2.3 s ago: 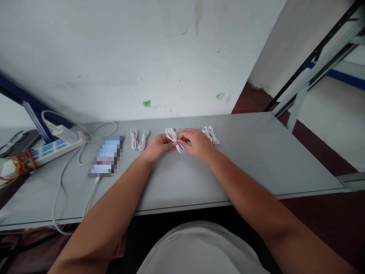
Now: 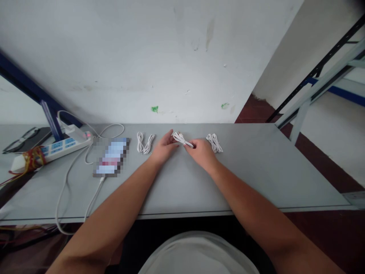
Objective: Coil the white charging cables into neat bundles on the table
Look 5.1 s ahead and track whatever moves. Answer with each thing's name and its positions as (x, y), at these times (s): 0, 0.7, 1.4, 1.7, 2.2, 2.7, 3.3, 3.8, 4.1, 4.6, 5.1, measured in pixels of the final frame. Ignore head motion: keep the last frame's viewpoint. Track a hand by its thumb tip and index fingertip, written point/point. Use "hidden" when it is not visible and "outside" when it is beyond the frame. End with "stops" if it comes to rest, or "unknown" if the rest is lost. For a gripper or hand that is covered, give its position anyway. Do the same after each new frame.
white charging cable: (182, 139) (214, 134) (212, 140) stops
white charging cable: (149, 144) (149, 144) (149, 144) (151, 142) (155, 138) (171, 143) (173, 144) (173, 144) (175, 141) (177, 141) (181, 144)
left hand: (179, 146)/(175, 130) (171, 141)/(172, 132) (171, 142)/(174, 134) (164, 139)/(166, 133) (155, 141)/(153, 142) (175, 147)/(171, 146) (175, 150)/(169, 140) (175, 147)/(169, 148) (177, 140)/(175, 146) (180, 140)/(180, 141) (183, 142)/(184, 144)
right hand: (185, 146)/(187, 151) (216, 137)/(220, 141) (217, 137)/(221, 139) (209, 134)/(209, 134) (186, 153)/(186, 153) (181, 158)/(184, 143) unknown

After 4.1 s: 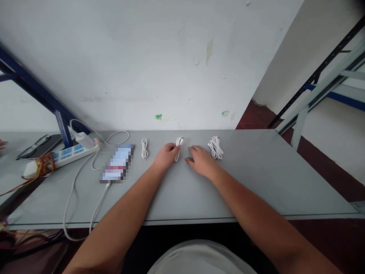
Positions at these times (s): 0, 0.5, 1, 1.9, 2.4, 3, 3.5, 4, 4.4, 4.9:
white charging cable: (179, 148) (181, 147) (184, 150) stops
left hand: (181, 146)/(179, 153) (184, 146)/(183, 147) (186, 148)/(187, 150) (188, 149)/(190, 151) (186, 148)/(189, 151) (186, 148)/(188, 150) (186, 149)/(189, 148) (188, 150)/(191, 149) (189, 151)/(191, 151) (186, 150)/(187, 152)
right hand: (187, 159)/(188, 149) (187, 151)/(188, 149) (188, 151)/(187, 150) (188, 154)/(186, 153) (190, 150)/(189, 152) (189, 150)/(189, 151) (189, 149)/(188, 150) (189, 149)/(185, 150) (190, 150)/(186, 150) (188, 158)/(189, 161)

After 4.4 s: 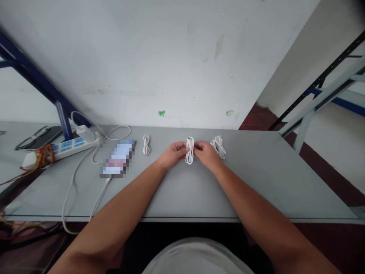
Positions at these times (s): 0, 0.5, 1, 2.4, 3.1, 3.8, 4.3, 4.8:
white charging cable: (190, 150) (187, 149) (181, 142) (187, 145) (189, 146) (188, 144) (187, 146) (187, 152)
left hand: (191, 149)/(193, 149) (188, 147)/(189, 149) (182, 141)/(182, 142) (186, 151)/(188, 149) (184, 150)/(188, 148) (177, 143)/(176, 144) (178, 147)/(181, 146) (180, 152)/(188, 151)
right hand: (191, 148)/(187, 148) (190, 156)/(190, 159) (191, 160)/(190, 160) (192, 147)/(189, 146) (193, 148)/(191, 147) (200, 144)/(199, 146) (197, 148)/(198, 149) (196, 154)/(198, 157)

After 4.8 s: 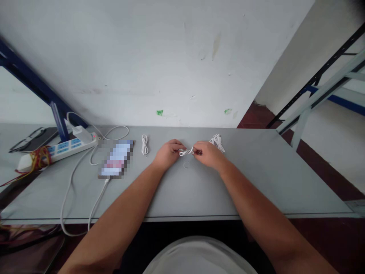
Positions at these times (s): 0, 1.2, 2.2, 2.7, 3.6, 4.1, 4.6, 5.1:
white charging cable: (186, 151) (188, 147) (186, 147) (187, 145) (186, 150) (187, 146) (186, 146) (190, 143)
left hand: (179, 152)/(187, 150) (182, 145)/(179, 151) (181, 146)/(178, 150) (180, 147)/(178, 148) (182, 152)/(178, 150) (180, 144)/(180, 147) (182, 139)/(186, 147) (191, 149)/(193, 145)
right hand: (196, 154)/(197, 157) (195, 144)/(197, 147) (194, 147)/(195, 149) (197, 144)/(197, 146) (197, 146)/(200, 149) (197, 145)/(199, 149) (188, 148)/(189, 150) (191, 145)/(192, 148)

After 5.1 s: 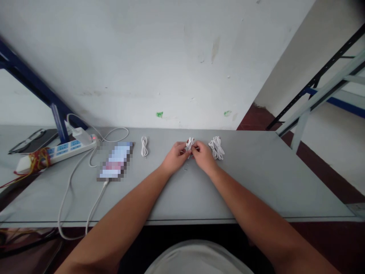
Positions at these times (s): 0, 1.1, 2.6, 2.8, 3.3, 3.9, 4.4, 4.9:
white charging cable: (189, 145) (190, 144) (193, 147) (192, 149) (192, 147) (184, 140) stops
left hand: (191, 151)/(193, 147) (189, 148)/(194, 147) (192, 151)/(193, 155) (194, 155)/(194, 155) (189, 150)/(188, 154) (181, 143)/(181, 149) stops
right hand: (191, 147)/(191, 150) (188, 148)/(190, 151) (193, 143)/(194, 145) (194, 143)/(195, 145) (194, 141)/(196, 142) (196, 147)/(196, 148) (189, 165)/(188, 166) (192, 158)/(191, 160)

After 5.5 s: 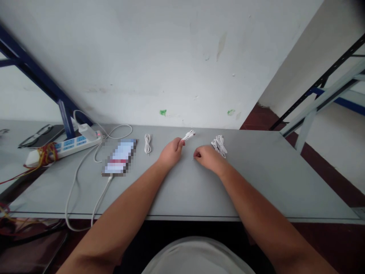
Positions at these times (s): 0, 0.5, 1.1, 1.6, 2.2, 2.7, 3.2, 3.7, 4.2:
white charging cable: (187, 137) (201, 146) (196, 143) (196, 145) (194, 142) stops
left hand: (184, 141)/(184, 146) (195, 150)/(196, 155) (193, 146)/(193, 153) (193, 146)/(192, 154) (190, 144)/(191, 150) (189, 143)/(190, 144) (189, 144)/(188, 145) stops
right hand: (197, 157)/(195, 159) (197, 146)/(197, 146) (194, 145)/(195, 151) (195, 146)/(194, 150) (194, 145)/(193, 148) (192, 145)/(193, 147) (191, 144)/(193, 148) (193, 142)/(199, 149) (193, 144)/(197, 145)

